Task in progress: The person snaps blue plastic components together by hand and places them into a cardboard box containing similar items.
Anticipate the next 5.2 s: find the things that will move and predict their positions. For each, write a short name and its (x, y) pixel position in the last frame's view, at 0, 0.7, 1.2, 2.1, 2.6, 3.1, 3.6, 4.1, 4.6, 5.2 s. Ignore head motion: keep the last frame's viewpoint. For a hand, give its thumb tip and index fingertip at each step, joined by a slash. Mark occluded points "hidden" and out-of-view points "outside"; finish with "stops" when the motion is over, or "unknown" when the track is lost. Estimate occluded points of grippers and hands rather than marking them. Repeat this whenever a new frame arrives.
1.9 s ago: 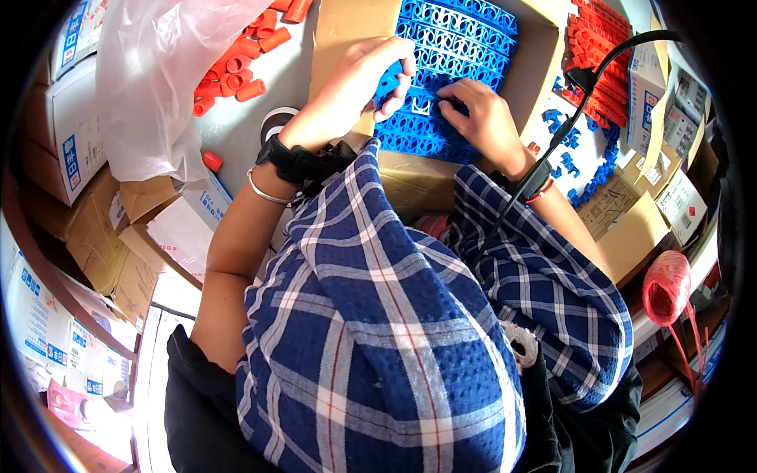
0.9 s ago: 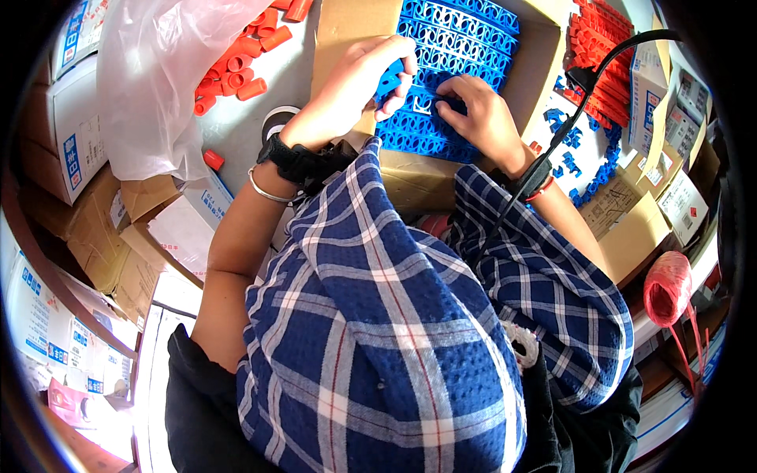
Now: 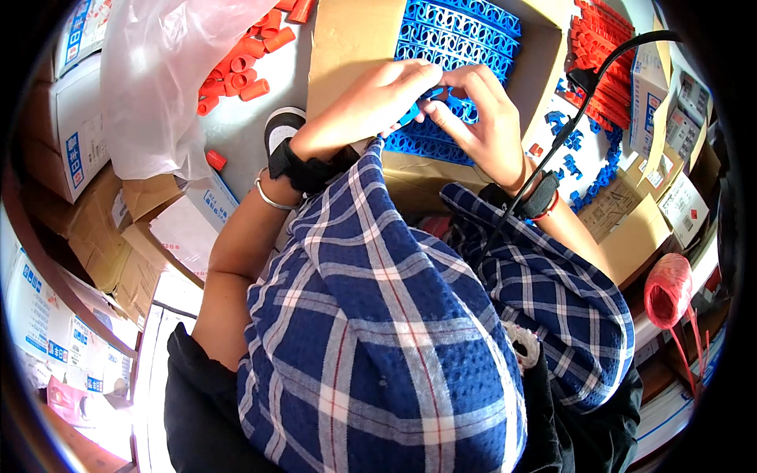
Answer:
small blue plastic clip: (435, 92) (448, 85) (456, 81) (473, 102) (473, 106) hidden hidden hidden hidden hidden
left hand: (431, 65)/(435, 91) (439, 79)/(434, 82) (445, 93)/(435, 82) (440, 88)/(430, 89) (435, 80)/(429, 87) (436, 75)/(426, 88) (436, 76)/(428, 89) (432, 72)/(427, 87) (429, 68)/(428, 86) (427, 61)/(429, 83)
right hand: (432, 106)/(439, 81) (443, 91)/(426, 91) (461, 83)/(456, 79) (473, 107)/(480, 101) (469, 111)/(473, 101) stops

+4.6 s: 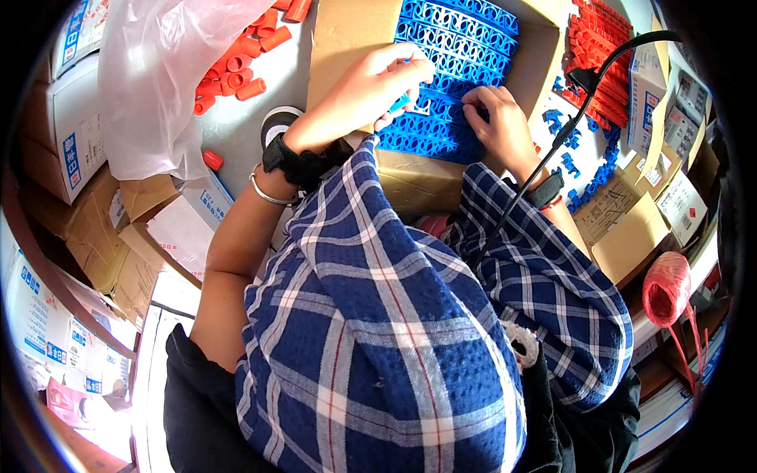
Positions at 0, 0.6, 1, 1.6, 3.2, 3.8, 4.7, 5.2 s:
right hand: (469, 108)/(470, 104) (466, 109)/(468, 102) (464, 109)/(466, 100) (459, 109)/(461, 102) (466, 110)/(466, 103) (465, 108)/(466, 103) (439, 103)/(443, 98) (438, 99)/(447, 102)

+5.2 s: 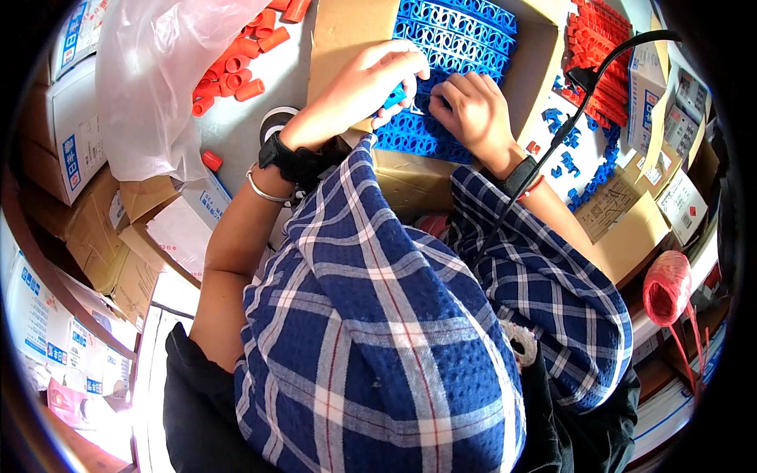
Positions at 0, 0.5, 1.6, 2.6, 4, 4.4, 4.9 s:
handful of blue plastic clips: (395, 96) hidden (382, 81) stops
right hand: (436, 99)/(445, 101) (436, 98)/(445, 102) (423, 99)/(430, 97) (426, 95)/(422, 91) (417, 96)/(418, 87) (442, 102)/(445, 92) (439, 100)/(447, 99)

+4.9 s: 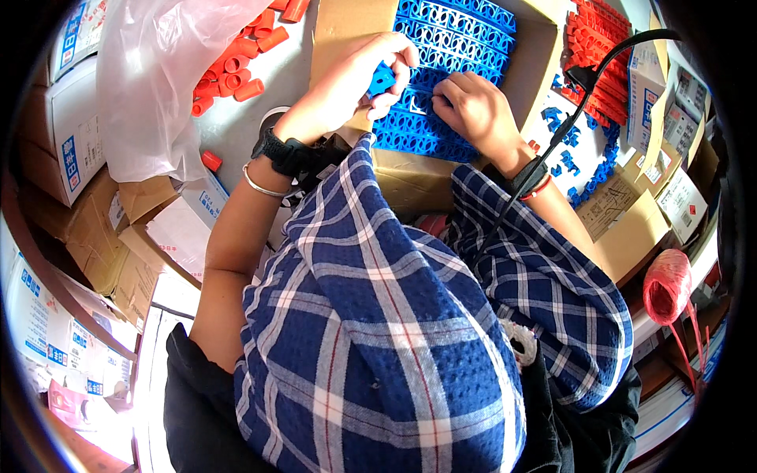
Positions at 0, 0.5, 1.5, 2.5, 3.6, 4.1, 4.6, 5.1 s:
handful of blue plastic clips: (381, 79) (373, 75) (356, 67) (355, 66) (390, 82) (403, 89) stops
small blue plastic clip: hidden hidden hidden hidden (444, 88) (499, 75) (489, 102) (483, 108)
right hand: (439, 99)/(447, 98) (437, 99)/(448, 101) (403, 92)/(406, 84) (400, 89)/(406, 85) (438, 98)/(450, 74) (498, 75)/(508, 61) (486, 111)/(483, 88) (480, 114)/(481, 104)

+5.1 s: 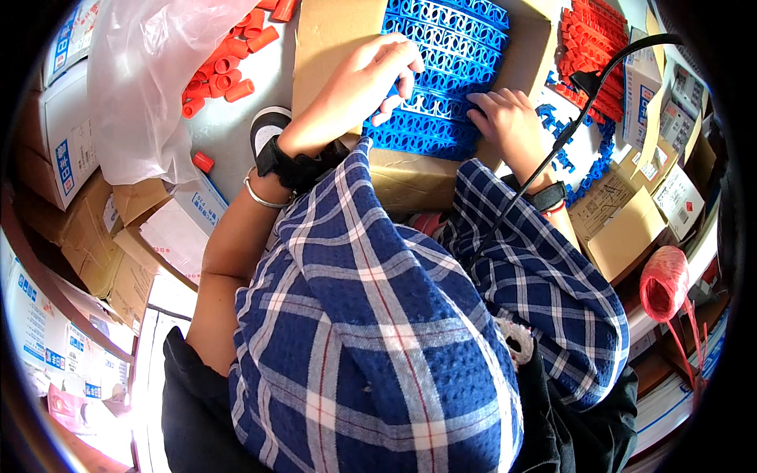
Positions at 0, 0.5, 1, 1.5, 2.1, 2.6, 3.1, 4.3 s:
right hand: (472, 112)/(474, 101) (476, 108)/(476, 104) (473, 107)/(475, 105) (486, 101)/(485, 96) (480, 121)/(482, 96) (482, 122)/(478, 96) (480, 122)/(473, 98) (475, 121)/(474, 101)

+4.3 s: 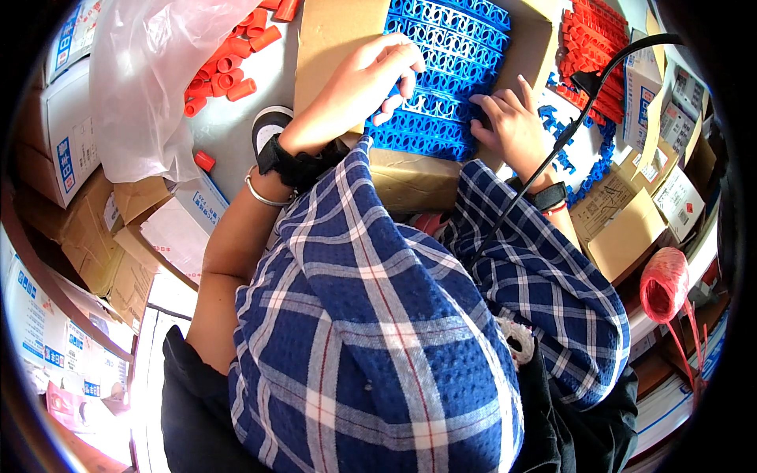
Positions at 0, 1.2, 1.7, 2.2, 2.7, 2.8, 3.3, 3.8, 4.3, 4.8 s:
handful of blue plastic clips: (395, 89) hidden (394, 89) (393, 88) (394, 88) (394, 88) (394, 88) (392, 88) (384, 78) (383, 77)
right hand: (476, 121)/(475, 101) (473, 124)/(474, 103) (479, 121)/(473, 101) (478, 122)/(473, 100) (476, 111)/(476, 104) (475, 109)/(476, 105) (475, 104)/(477, 105) (473, 104)/(475, 103) (475, 113)/(472, 100) (475, 121)/(475, 101)

